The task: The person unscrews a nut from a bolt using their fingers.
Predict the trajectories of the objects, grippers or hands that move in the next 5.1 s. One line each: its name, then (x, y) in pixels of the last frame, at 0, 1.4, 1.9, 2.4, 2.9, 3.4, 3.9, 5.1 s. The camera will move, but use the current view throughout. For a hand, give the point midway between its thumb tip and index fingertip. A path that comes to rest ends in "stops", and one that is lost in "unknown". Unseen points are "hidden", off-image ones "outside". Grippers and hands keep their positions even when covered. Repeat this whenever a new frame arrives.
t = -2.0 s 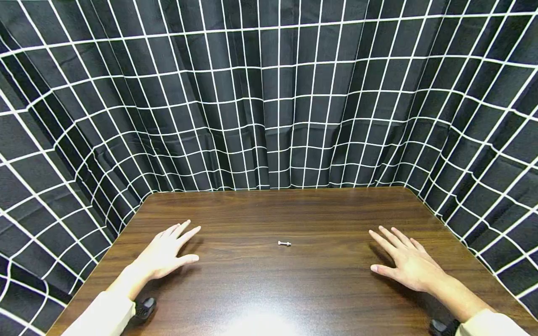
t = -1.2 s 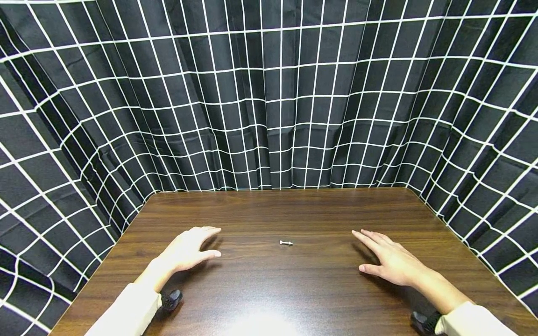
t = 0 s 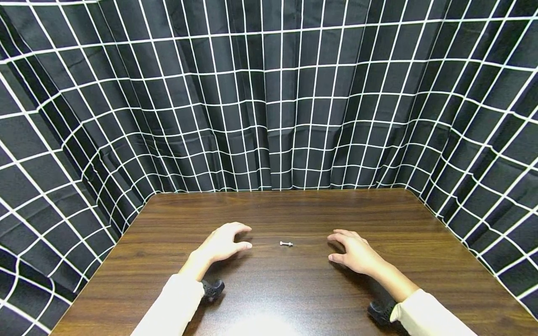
small silver bolt: (285, 244) (285, 244) (285, 244) (286, 244) (285, 244) (283, 230) (282, 217) (287, 217)
small silver nut: (291, 245) (291, 245) (291, 245) (291, 244) (290, 244) (288, 230) (288, 217) (292, 217)
left hand: (255, 238) (280, 240) (285, 242) (287, 244) (287, 246) (285, 230) (284, 217) (289, 216)
right hand: (334, 248) (300, 242) (298, 243) (297, 245) (296, 245) (294, 231) (295, 218) (297, 219)

